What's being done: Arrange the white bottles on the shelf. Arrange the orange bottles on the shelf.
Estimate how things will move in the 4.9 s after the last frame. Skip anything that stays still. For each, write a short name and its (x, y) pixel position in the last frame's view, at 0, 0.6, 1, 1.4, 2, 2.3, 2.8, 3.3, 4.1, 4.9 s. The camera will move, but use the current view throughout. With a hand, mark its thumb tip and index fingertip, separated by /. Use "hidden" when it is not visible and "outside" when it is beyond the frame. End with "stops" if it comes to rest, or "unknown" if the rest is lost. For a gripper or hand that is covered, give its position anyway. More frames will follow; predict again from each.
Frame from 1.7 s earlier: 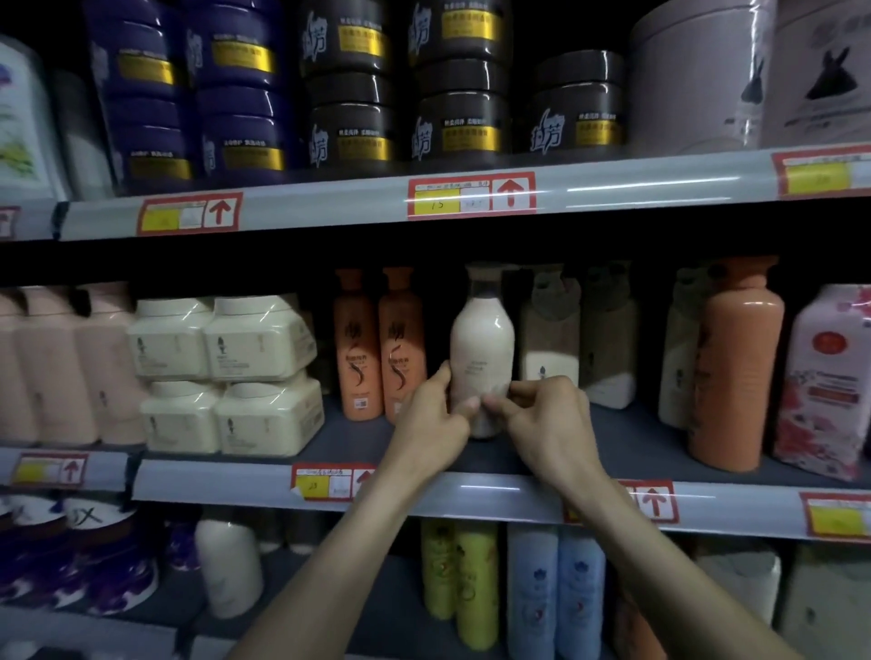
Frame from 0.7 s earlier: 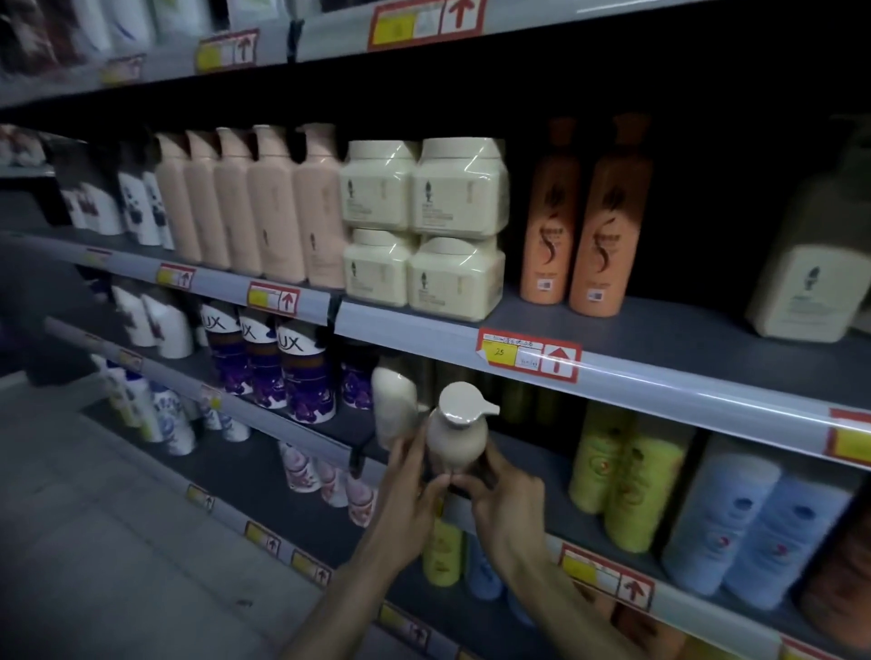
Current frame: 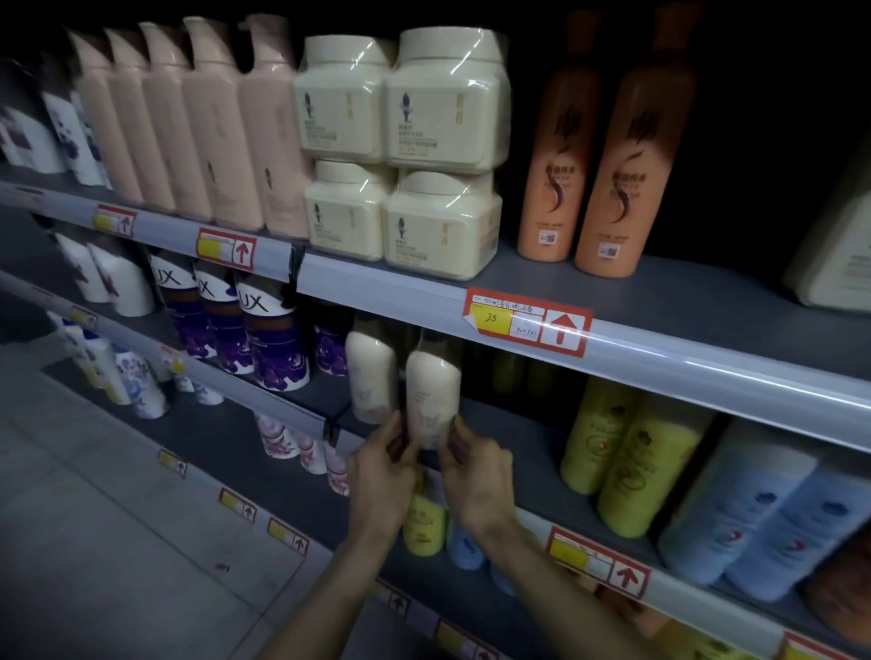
white round pump bottle: (433, 389) (417, 381) stops
orange shampoo bottle: outside outside outside outside outside outside outside (821, 194) (706, 171) (739, 160)
left hand: (412, 451)/(418, 411) (410, 460)/(416, 402) (429, 451)/(431, 401) (641, 367)/(664, 328) outside outside outside (815, 258)/(791, 199) (681, 253)/(680, 258) (670, 227)/(663, 244)
right hand: (447, 445)/(439, 426) (441, 458)/(432, 408) (466, 454)/(458, 418) (695, 393)/(676, 377) outside outside outside (826, 292)/(822, 289) (695, 262)/(705, 266) (810, 259)/(811, 227)

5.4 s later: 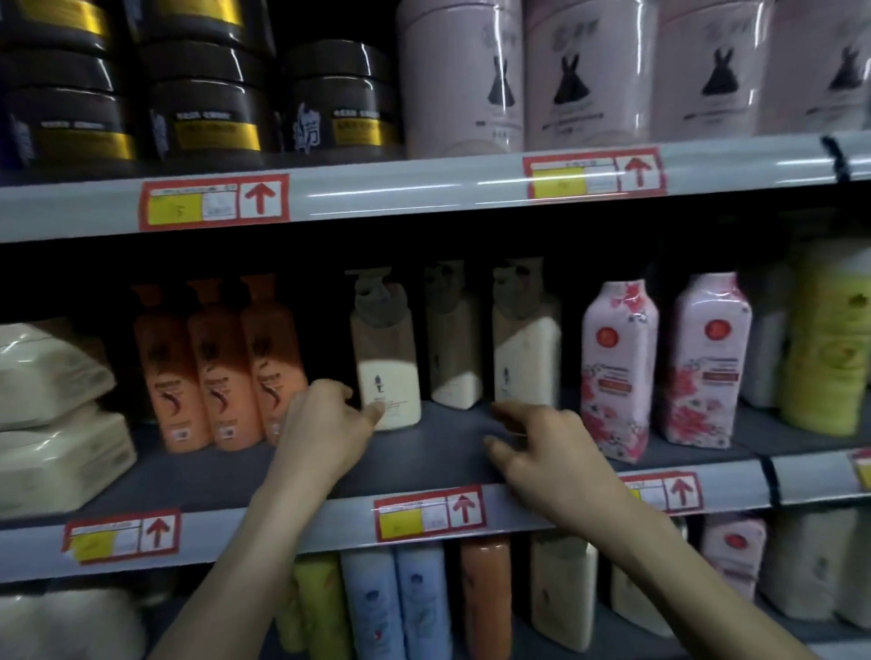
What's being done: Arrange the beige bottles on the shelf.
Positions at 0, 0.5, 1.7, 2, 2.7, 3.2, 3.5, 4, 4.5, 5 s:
left hand: (382, 399)/(357, 399) (442, 433)/(445, 420) (458, 421)/(458, 407) (456, 405)/(446, 391) (373, 395)/(337, 378) (382, 413)/(352, 383) (379, 418)/(356, 387) (482, 419)/(484, 385) (510, 422)/(496, 388) (496, 429)/(500, 395)
right hand: (490, 438)/(491, 418) (479, 427)/(472, 420) (468, 426)/(474, 411) (473, 426)/(474, 416) (450, 413)/(464, 419) (452, 433)/(458, 420) (455, 431)/(459, 413) (541, 450)/(552, 410) (520, 440)/(566, 360) (499, 437)/(543, 356)

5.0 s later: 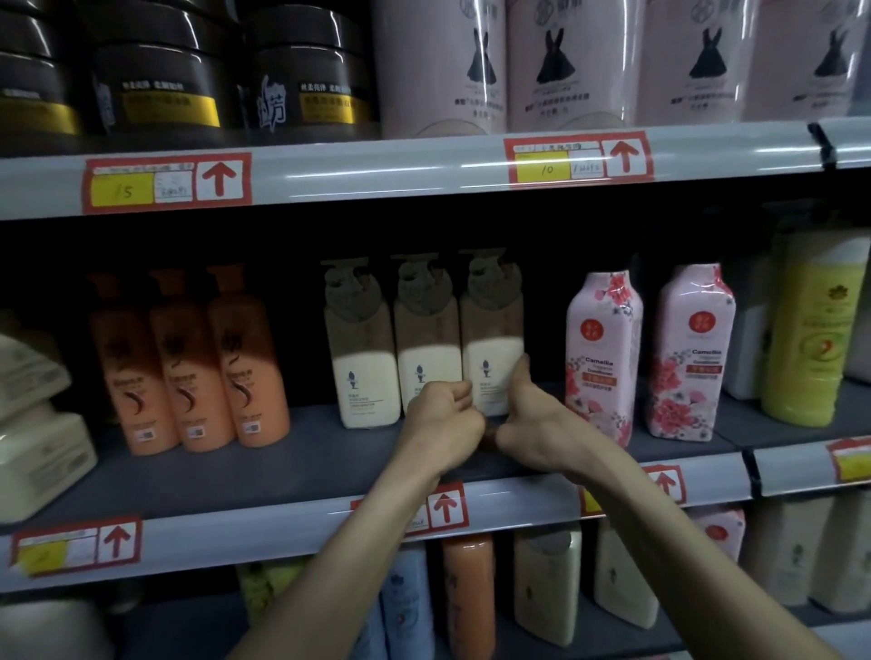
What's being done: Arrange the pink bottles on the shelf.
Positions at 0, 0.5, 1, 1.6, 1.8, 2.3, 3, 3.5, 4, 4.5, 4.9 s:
beige pump bottle: (547, 582) (547, 582) (547, 582) (547, 582) (547, 582) (547, 582) (570, 590) (559, 572) (386, 365) (353, 375) (357, 367)
beige pump bottle: (623, 578) (623, 578) (623, 578) (623, 578) (623, 578) (623, 578) (642, 569) (654, 516) (478, 344) (446, 364) (433, 358)
pink floral bottle: (690, 352) (690, 352) (690, 352) (669, 347) stops
left hand: (478, 424)/(483, 390) (568, 431)/(526, 378) (623, 429)/(594, 367) (643, 407)/(586, 361) (645, 407)/(589, 364) (558, 652)/(512, 573) (589, 638)/(529, 554) (575, 647)/(526, 528) (385, 410)/(362, 333) (360, 438)/(315, 375) (357, 430)/(346, 405)
right hand: (481, 432)/(527, 349) (651, 410)/(643, 388) (656, 397)/(699, 346) (645, 390)/(665, 356) (657, 393)/(667, 361) (662, 595)/(664, 573) (662, 615)/(666, 555) (687, 584)/(681, 488) (495, 381)/(503, 320) (450, 419)/(478, 394) (435, 409)/(473, 417)

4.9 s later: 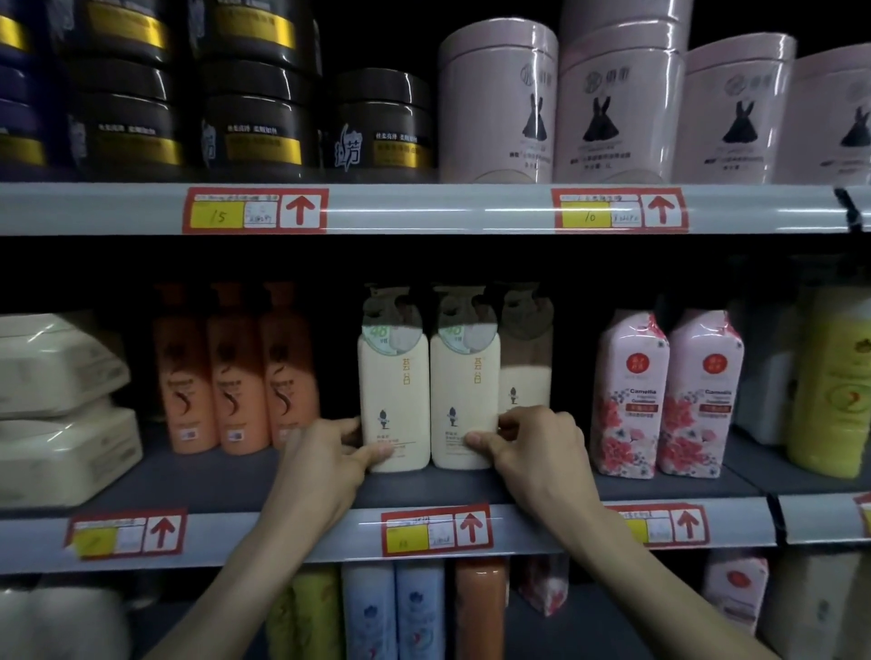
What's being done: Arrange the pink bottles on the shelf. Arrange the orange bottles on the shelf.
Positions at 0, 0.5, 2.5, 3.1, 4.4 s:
pink floral bottle: (630, 393) (630, 393) (607, 622) (596, 605) (578, 614)
pink floral bottle: (700, 393) (700, 393) (693, 615) (641, 597) (633, 612)
left hand: (390, 444)/(380, 420) (389, 436)/(375, 415) outside/(577, 583) (590, 632)/(557, 570) outside/(463, 637)
right hand: (465, 430)/(500, 441) (469, 427)/(501, 444) (667, 659)/(672, 624) (640, 631)/(647, 618) outside/(501, 610)

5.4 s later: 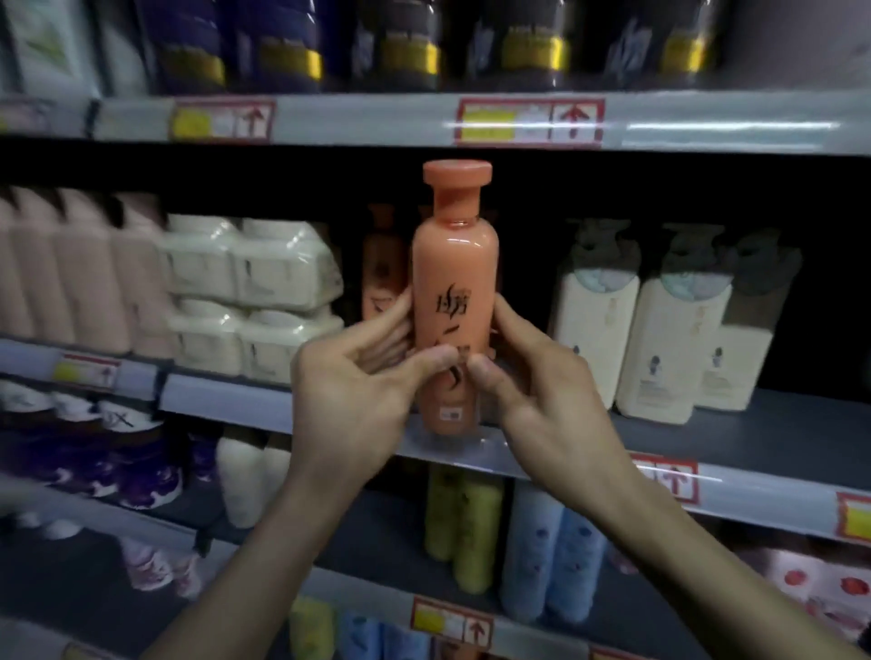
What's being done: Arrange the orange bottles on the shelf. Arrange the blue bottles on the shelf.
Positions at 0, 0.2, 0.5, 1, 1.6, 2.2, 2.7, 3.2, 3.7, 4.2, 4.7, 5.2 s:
orange shampoo bottle: (453, 299) (407, 272) (382, 302) (377, 305) (375, 293) stops
orange shampoo bottle: hidden hidden hidden hidden hidden hidden hidden (535, 523) (535, 523) (534, 521) (543, 528) (552, 562)
light blue bottle: (529, 551) (529, 551) (529, 551) (529, 551) (529, 551) (529, 551) (544, 551) (605, 569) (654, 580) stops
light blue bottle: (576, 569) (576, 569) (576, 569) (576, 569) (576, 569) (576, 569) (588, 551) (650, 566) (695, 572) stops
left hand: (450, 360)/(414, 287) (402, 323)/(373, 266) (376, 332)/(351, 289) (368, 368)/(370, 340) (376, 373)/(374, 334) (511, 619)/(493, 560) (548, 590)/(528, 550) (604, 606)/(573, 554) (634, 597)/(605, 551) (526, 569)/(504, 526) (531, 569)/(526, 539) (537, 608)/(548, 576)
right hand: (476, 360)/(473, 285) (407, 339)/(424, 255) (372, 357)/(414, 288) (364, 400)/(393, 337) (419, 409)/(411, 366) (599, 620)/(591, 591) (578, 580)/(602, 545) (643, 603)/(663, 577) (683, 588)/(717, 574) (545, 576)/(547, 542) (549, 570)/(561, 531) (558, 617)/(563, 575)

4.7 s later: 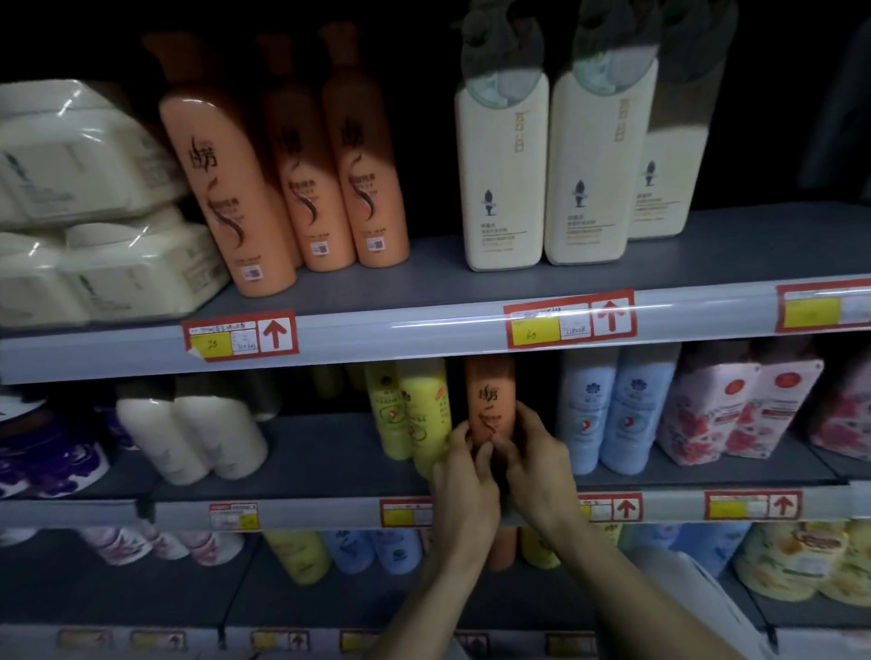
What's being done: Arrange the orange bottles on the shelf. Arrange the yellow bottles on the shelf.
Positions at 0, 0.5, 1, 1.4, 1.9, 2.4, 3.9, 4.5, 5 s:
orange shampoo bottle: (490, 401) (497, 429) (354, 178) (294, 176) (301, 185) stops
yellow bottle: (391, 408) (391, 408) (391, 408) (391, 408) (391, 408) (391, 408) (386, 406) (388, 398) (359, 396)
yellow bottle: (427, 415) (427, 415) (427, 415) (427, 415) (427, 415) (427, 415) (429, 406) (433, 401) (403, 394)
left hand: (484, 443)/(476, 417) (489, 476)/(495, 444) (326, 304)/(271, 234) (295, 232)/(287, 209) (288, 233)/(280, 234) (304, 268)/(294, 238) (405, 451)/(370, 411) (419, 438)/(377, 417) (377, 440)/(347, 410)
right hand: (503, 439)/(510, 401) (512, 478)/(510, 440) (394, 284)/(371, 212) (311, 224)/(309, 219) (317, 224)/(343, 242) (363, 214)/(369, 223) (428, 450)/(446, 424) (426, 456)/(456, 419) (401, 424)/(424, 405)

